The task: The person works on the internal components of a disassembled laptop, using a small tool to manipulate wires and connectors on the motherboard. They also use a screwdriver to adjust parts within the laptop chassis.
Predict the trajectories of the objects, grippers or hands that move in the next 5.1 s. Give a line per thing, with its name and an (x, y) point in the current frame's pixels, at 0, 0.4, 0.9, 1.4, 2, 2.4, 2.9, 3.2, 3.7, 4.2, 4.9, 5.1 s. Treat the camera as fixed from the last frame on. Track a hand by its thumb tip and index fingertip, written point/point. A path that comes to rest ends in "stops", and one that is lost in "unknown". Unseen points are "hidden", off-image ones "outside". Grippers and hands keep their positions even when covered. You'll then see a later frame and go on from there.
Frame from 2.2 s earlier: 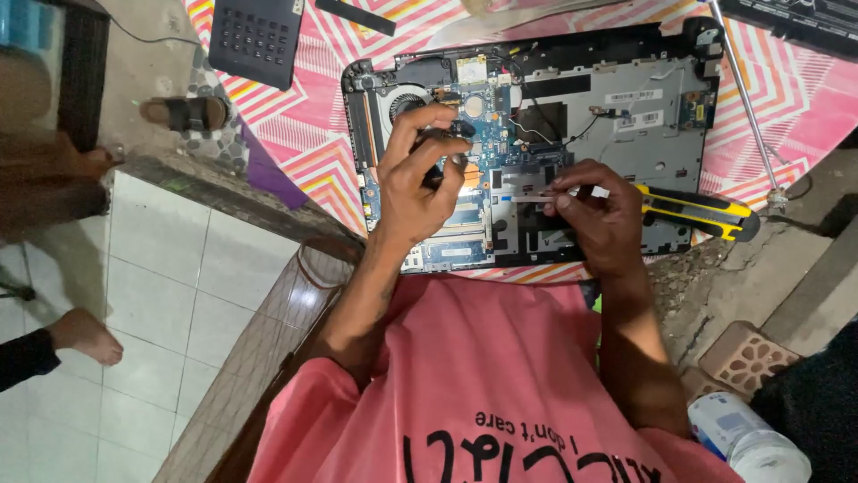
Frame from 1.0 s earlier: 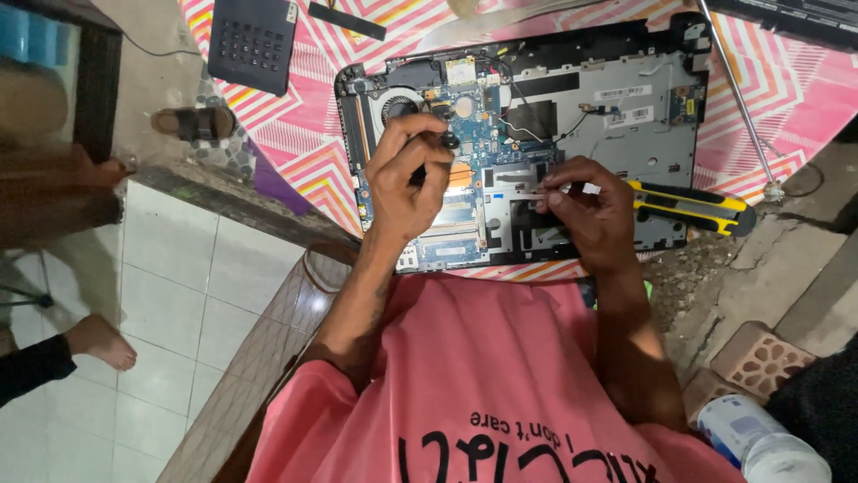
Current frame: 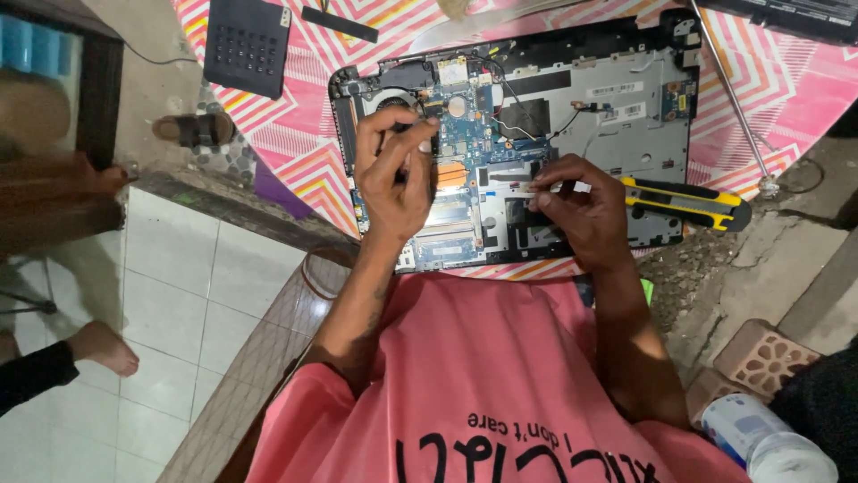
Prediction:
white ribbon cable with blue tip: (526, 193) (526, 191) (528, 191) (530, 192) (520, 193) (493, 205) (503, 212) (505, 221) (509, 219) (497, 211) (490, 204) (485, 204)
left hand: (411, 139)/(441, 129) (412, 143)/(434, 119) (398, 150)/(431, 137) (398, 150)/(430, 142) (362, 129)/(369, 117) (369, 124)/(365, 112) (367, 122)/(364, 109) (367, 122)/(364, 111) (369, 123)/(366, 111) (310, 121)/(324, 122) (324, 116)/(332, 125) (331, 110)/(334, 124)
right hand: (540, 193)/(538, 184) (539, 188)/(542, 182) (542, 186)/(546, 181) (545, 188)/(547, 182) (520, 198)/(529, 197) (489, 210)/(490, 205) (487, 211)/(489, 210) (514, 216)/(506, 219) (498, 213)/(498, 215) (493, 208)/(492, 201) (503, 207)/(485, 196) (496, 207)/(482, 200)

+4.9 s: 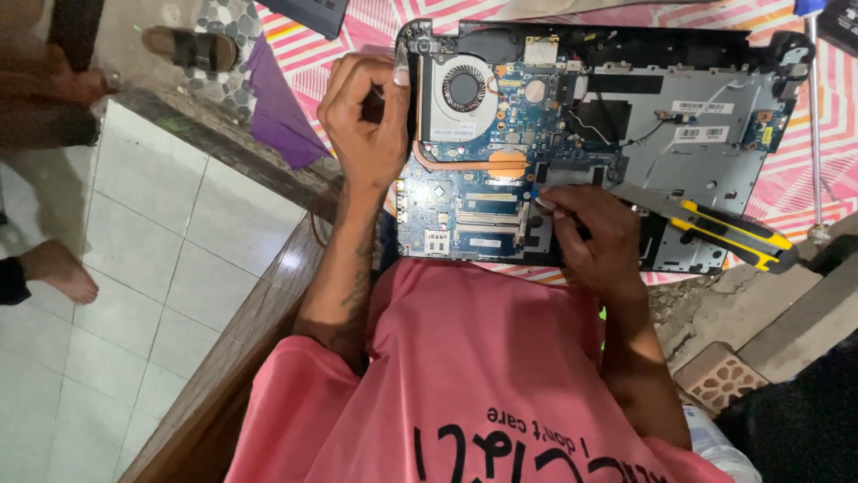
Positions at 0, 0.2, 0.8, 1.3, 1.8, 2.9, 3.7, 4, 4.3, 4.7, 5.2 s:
white ribbon cable with blue tip: (547, 204) (543, 204) (558, 212) (557, 211) (563, 210) (559, 213) (543, 205) (542, 204) (544, 200) (597, 106) (593, 89)
opened laptop chassis with motherboard: (590, 145) (590, 145) (590, 145) (590, 145) (590, 145) (590, 145) (590, 145) (590, 145) (590, 145) (594, 139) (612, 127)
left hand: (396, 74)/(399, 84) (408, 68)/(402, 84) (421, 62)/(406, 83) (422, 60)/(405, 84) (423, 61)/(406, 86) (423, 60)/(408, 88) (421, 62)/(407, 86) (421, 62)/(406, 86) (419, 61)/(406, 82) (422, 56)/(407, 81) (434, 49)/(416, 79)
right hand: (560, 209)/(544, 195) (554, 208)/(541, 198) (545, 207)/(543, 207) (542, 208)/(543, 201) (550, 206)/(549, 196) (547, 207)/(545, 210) (547, 210)/(543, 210) (545, 208)/(543, 210) (553, 206)/(547, 205) (605, 111)/(602, 109) (601, 91)/(596, 89)

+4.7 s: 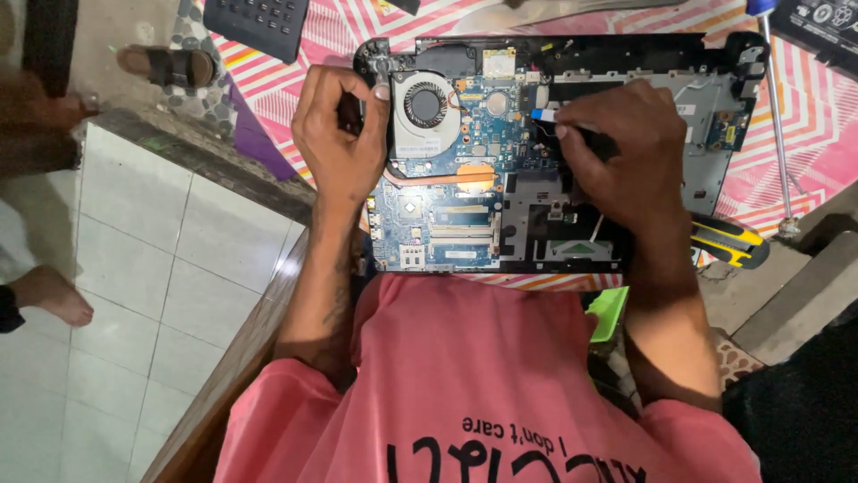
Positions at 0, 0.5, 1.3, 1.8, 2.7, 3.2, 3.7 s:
white ribbon cable with blue tip: (555, 118) (551, 100) (556, 100) (560, 87) (547, 102) (543, 90) (551, 72)
left hand: (374, 81)/(364, 104) (384, 75)/(371, 103) (387, 70)/(377, 95) (397, 66)/(383, 100) (402, 70)/(378, 98) (399, 70)/(371, 102) (392, 81)/(369, 104)
right hand: (563, 123)/(560, 121) (559, 102)/(555, 100) (552, 103)/(553, 91) (560, 89)/(562, 79) (548, 113)/(554, 99) (551, 92)/(554, 89) (558, 67)/(556, 70)

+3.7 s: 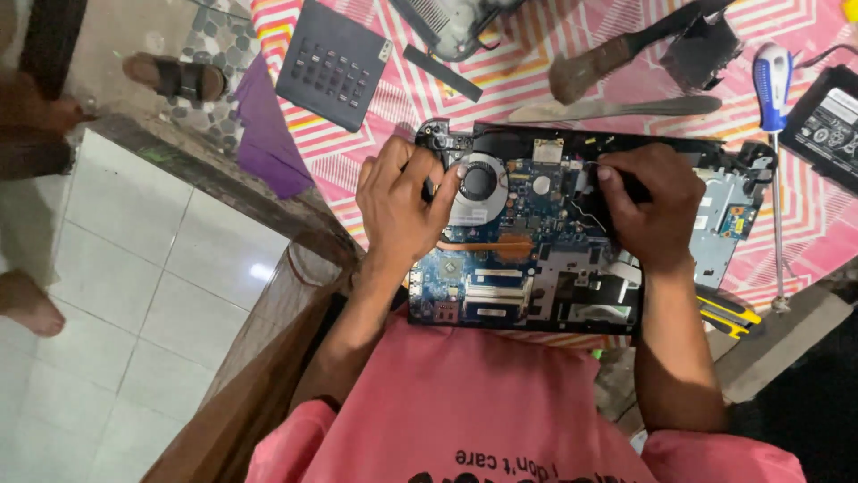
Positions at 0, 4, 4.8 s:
white ribbon cable with blue tip: (598, 166) (628, 222) (609, 206)
opened laptop chassis with motherboard: (581, 228) (591, 259) (591, 241)
right hand: (606, 164)/(602, 165) (681, 239)/(708, 223) (619, 222)/(610, 223)

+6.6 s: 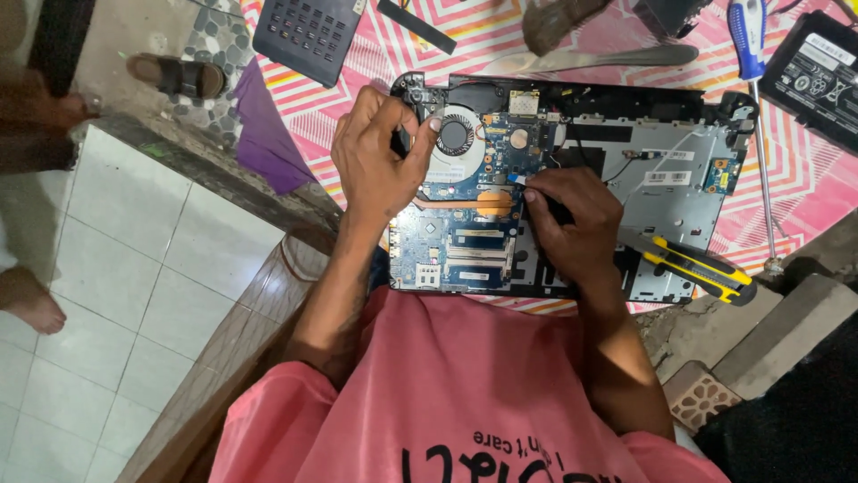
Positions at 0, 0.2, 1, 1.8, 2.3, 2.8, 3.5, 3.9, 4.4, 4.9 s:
left hand: (433, 116)/(409, 136) (433, 117)/(410, 136) (432, 117)/(409, 136) (431, 116)/(409, 136) (425, 119)/(407, 135) (415, 127)/(410, 131) (390, 97)/(395, 80) (394, 101)/(400, 87) (399, 94)/(408, 84) (398, 93)/(403, 84)

